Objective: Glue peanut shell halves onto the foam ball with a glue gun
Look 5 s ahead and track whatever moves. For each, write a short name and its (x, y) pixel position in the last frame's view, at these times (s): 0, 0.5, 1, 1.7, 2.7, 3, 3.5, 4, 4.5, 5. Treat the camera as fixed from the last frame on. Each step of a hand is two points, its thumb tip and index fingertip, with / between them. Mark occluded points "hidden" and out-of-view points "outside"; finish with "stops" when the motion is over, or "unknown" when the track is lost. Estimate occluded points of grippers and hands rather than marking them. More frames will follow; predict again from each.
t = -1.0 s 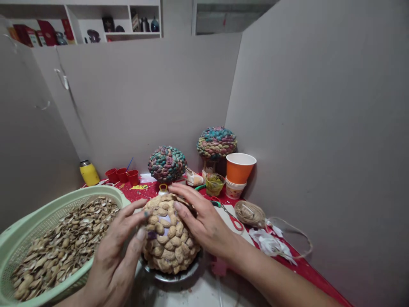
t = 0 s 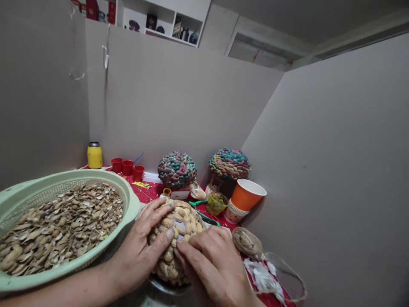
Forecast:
left hand: (169, 229)/(174, 209) (171, 230)/(174, 209) (172, 229)/(175, 208) (171, 229)/(174, 208) (152, 212)/(157, 198) (159, 235)/(164, 238) (157, 235)/(167, 236) (160, 230)/(162, 239) (159, 231)/(166, 232) (150, 222)/(150, 207)
right hand: (185, 251)/(178, 248) (184, 246)/(179, 249) (185, 247)/(181, 249) (184, 248)/(179, 248) (216, 246)/(208, 248) (196, 253)/(184, 251) (186, 249)/(176, 245) (186, 249)/(176, 246) (186, 249)/(176, 245) (223, 256)/(212, 257)

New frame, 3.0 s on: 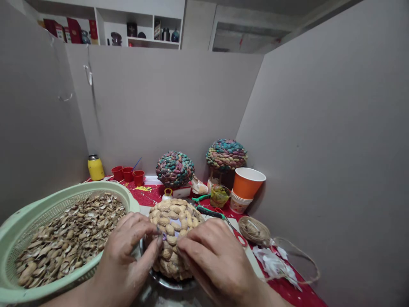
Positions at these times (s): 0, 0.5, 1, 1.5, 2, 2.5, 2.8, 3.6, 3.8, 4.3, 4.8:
left hand: (155, 236)/(159, 238) (155, 235)/(163, 236) (157, 231)/(159, 239) (156, 232)/(162, 232) (142, 224)/(142, 210) (107, 223)/(110, 210) (120, 231)/(119, 217) (172, 236)/(184, 237) (171, 237)/(185, 240) (172, 238)/(185, 244) (172, 237)/(184, 238)
right hand: (188, 248)/(178, 247) (180, 245)/(172, 243) (180, 245)/(173, 243) (181, 245)/(172, 243) (211, 247)/(199, 248) (224, 248)/(222, 269) (218, 231)/(210, 236) (191, 217)/(177, 205) stops

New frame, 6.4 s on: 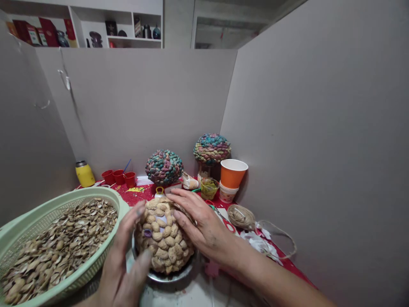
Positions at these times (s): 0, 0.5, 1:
pink glue gun: (212, 268) (212, 268) (210, 260)
right hand: (177, 211)/(166, 198) (220, 249)/(218, 241) (224, 268)/(221, 260)

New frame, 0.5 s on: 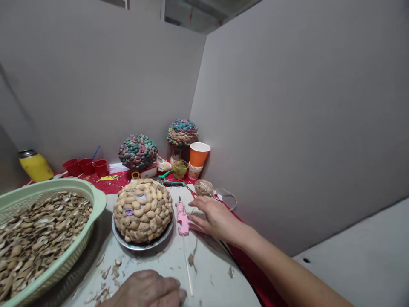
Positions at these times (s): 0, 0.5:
right hand: (190, 215)/(189, 210) (193, 229)/(191, 224)

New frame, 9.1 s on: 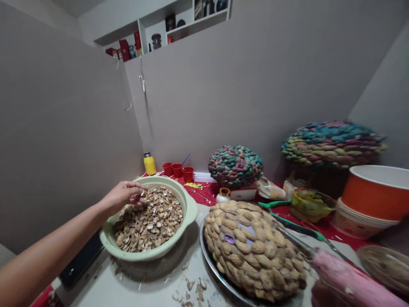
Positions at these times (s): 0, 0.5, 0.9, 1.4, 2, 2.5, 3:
peanut shell half: (142, 192) (248, 276) (314, 292) (311, 293) outside outside (306, 288)
left hand: (146, 187)/(147, 189) (265, 273)/(251, 260) outside/(305, 275) outside/(291, 278) outside/(301, 290) outside/(308, 303) (314, 292)/(283, 265)

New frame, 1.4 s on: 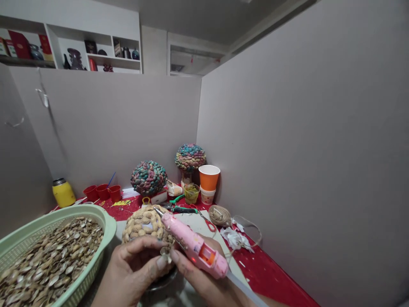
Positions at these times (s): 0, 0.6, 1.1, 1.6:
pink glue gun: (192, 242) (195, 242) (192, 250) (201, 233)
peanut shell half: (166, 254) (167, 262) (167, 263) (162, 252)
left hand: (166, 262)/(163, 252) (165, 262)/(165, 256) (168, 266)/(166, 262) (160, 252)/(156, 245)
right hand: (172, 251)/(169, 256) (174, 254)/(180, 278) (172, 257)/(179, 269) (180, 243)/(185, 268)

